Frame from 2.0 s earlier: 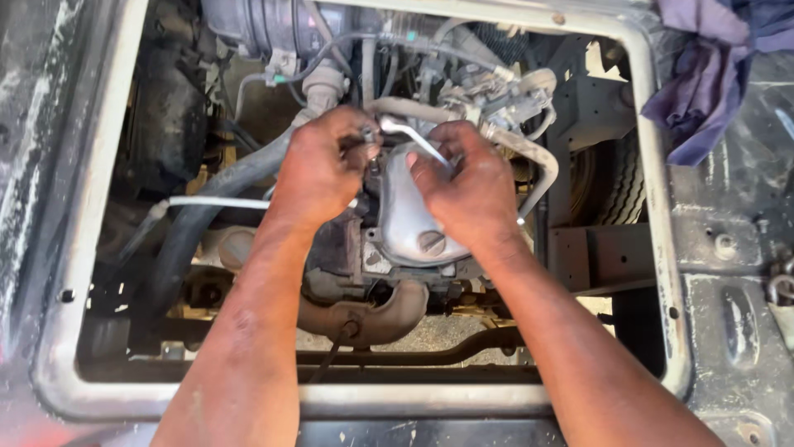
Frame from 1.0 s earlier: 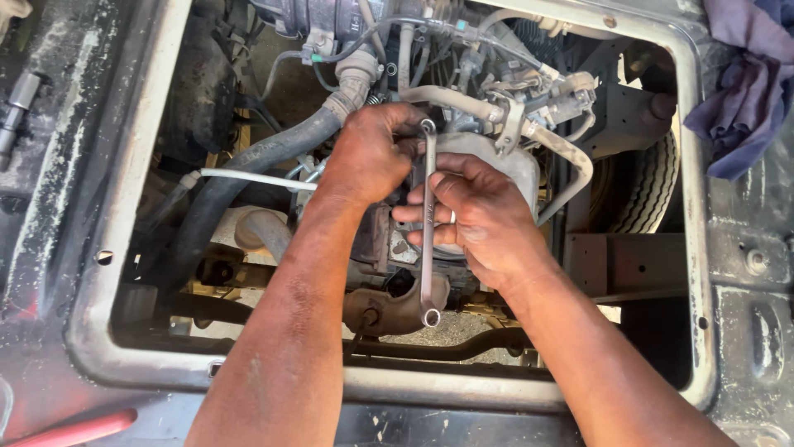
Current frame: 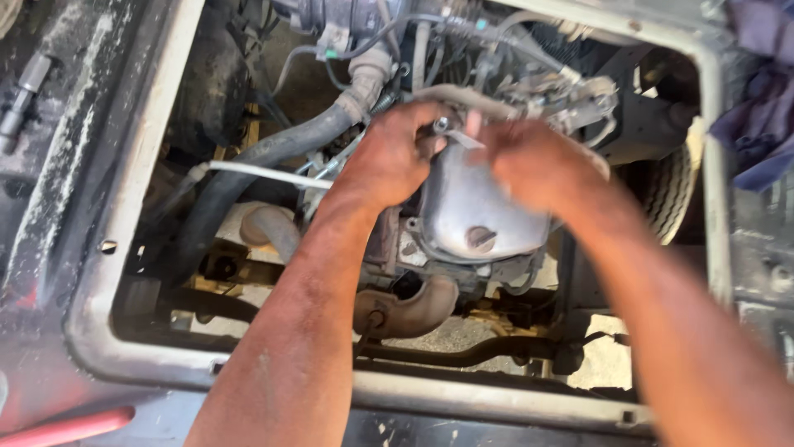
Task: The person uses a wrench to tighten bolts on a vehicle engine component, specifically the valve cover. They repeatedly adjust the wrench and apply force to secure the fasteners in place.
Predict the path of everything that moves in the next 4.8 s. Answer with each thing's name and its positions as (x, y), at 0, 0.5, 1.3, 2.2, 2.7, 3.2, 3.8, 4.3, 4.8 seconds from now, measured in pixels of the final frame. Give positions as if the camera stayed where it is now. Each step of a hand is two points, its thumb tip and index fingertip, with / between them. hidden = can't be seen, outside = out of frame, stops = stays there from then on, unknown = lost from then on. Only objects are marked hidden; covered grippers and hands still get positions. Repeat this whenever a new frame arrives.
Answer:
silver double-ended ring wrench: (509, 156) (521, 128) (427, 222) (446, 227) (443, 229) (440, 227) (449, 226) (454, 228) (465, 230)
curved rusty brake shoe: hidden hidden hidden (792, 340) (526, 224) (527, 230) hidden hidden hidden
left hand: (440, 147)/(449, 119) (438, 141)/(446, 117) (420, 166)/(442, 112) (429, 162)/(443, 146) (432, 163)/(440, 146) (433, 164)/(438, 148) (434, 163)/(445, 143) (425, 167)/(457, 142) (421, 165)/(468, 134)
right hand: (484, 143)/(479, 162) (463, 89)/(490, 101) (430, 181)/(411, 186) (771, 350)/(740, 321) (527, 264)/(553, 201) (533, 251)/(538, 236) (594, 265)/(614, 249) (517, 278)/(553, 229) (490, 326)/(497, 238)

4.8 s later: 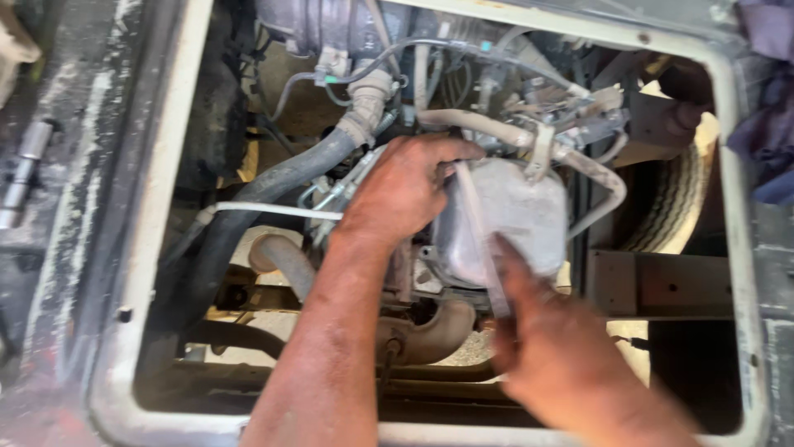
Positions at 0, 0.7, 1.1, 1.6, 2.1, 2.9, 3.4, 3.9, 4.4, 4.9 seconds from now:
silver double-ended ring wrench: (486, 248) (515, 100) (504, 269) (536, 252) (569, 234) (497, 137) (497, 132) (498, 134) (503, 133) (493, 134)
left hand: (437, 188)/(484, 153) (457, 174)/(457, 152) (449, 179)/(465, 155) (448, 185)/(477, 168) (463, 170)/(477, 151) (450, 169)/(450, 143) (446, 167)/(458, 148) (450, 174)/(458, 148) (457, 167)/(460, 148) (440, 164)/(429, 161)
right hand: (523, 349)/(520, 254) (546, 97)/(541, 67) (529, 308)/(523, 320) (672, 310)/(665, 301) (585, 220)/(563, 209) (447, 147)/(465, 152) (443, 155)/(474, 149) (443, 155)/(471, 150) (443, 155)/(484, 142) (455, 150)/(469, 141)

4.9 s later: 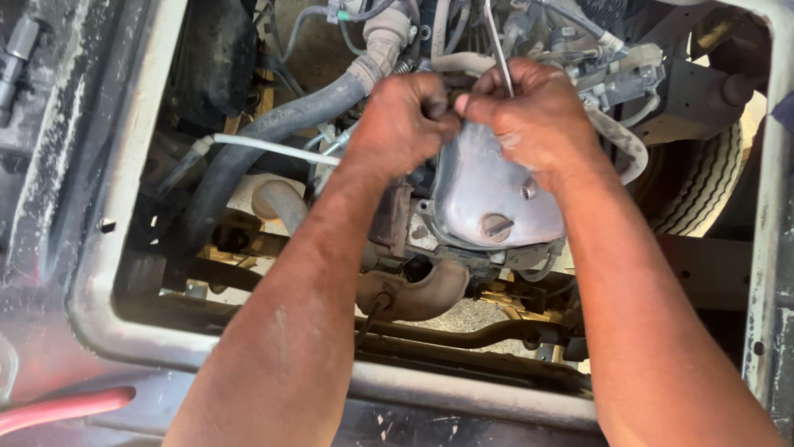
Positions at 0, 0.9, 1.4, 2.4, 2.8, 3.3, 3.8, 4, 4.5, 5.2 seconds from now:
silver double-ended ring wrench: (509, 87) (532, 82) (513, 107) (503, 109) (499, 115) (500, 109) (495, 100) (497, 99) (505, 87) (515, 87)
left hand: (450, 118)/(439, 114) (396, 68)/(382, 88) (426, 99)/(430, 92) (459, 116)/(450, 112) (445, 105)/(448, 108) (443, 100)/(446, 102) (450, 118)/(459, 91) (456, 119)/(461, 103) (434, 106)/(432, 96) (442, 105)/(445, 72)
right hand: (466, 101)/(482, 93) (520, 73)/(501, 84) (501, 103)/(494, 114) (482, 113)/(477, 122) (477, 118)/(476, 126) (475, 120)/(473, 122) (471, 113)/(474, 114) (471, 109)/(477, 113) (480, 97)/(486, 103) (504, 91)/(487, 100)

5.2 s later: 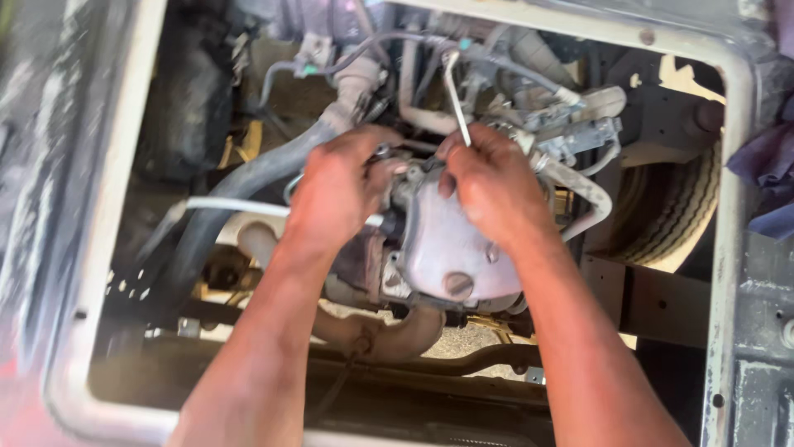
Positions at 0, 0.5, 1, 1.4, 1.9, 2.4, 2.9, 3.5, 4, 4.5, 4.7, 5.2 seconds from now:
small metal socket bit: (382, 153) (390, 159) (398, 165) (404, 170) hidden hidden hidden hidden hidden hidden hidden hidden
left hand: (395, 167)/(395, 134) (404, 179)/(425, 144) (418, 181)/(424, 159) (416, 186)/(410, 160) (417, 182)/(412, 172) (405, 184)/(413, 167) (403, 185)/(407, 169) (419, 186)/(405, 172) (431, 193)/(433, 159) (425, 193)/(426, 161) (434, 195)/(414, 171) (436, 199)/(426, 167)
right hand: (457, 152)/(442, 158) (448, 144)/(435, 155) (445, 144)/(438, 154) (411, 156)/(437, 165) (403, 169)/(438, 162) (394, 167)/(434, 151) (393, 170)/(437, 160) (398, 167)/(443, 164) (406, 168)/(444, 163) stops

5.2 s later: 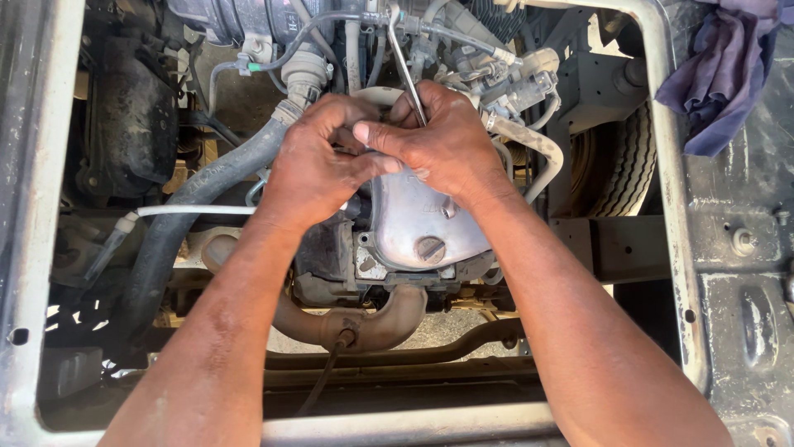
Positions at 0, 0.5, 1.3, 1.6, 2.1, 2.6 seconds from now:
small metal socket bit: hidden hidden (363, 129) (372, 129) (378, 127) (390, 122)
left hand: (393, 160)/(379, 130) (384, 158)/(381, 130) (386, 143)/(379, 137) (396, 142)/(385, 131) (394, 141)/(383, 124) (403, 140)/(389, 116)

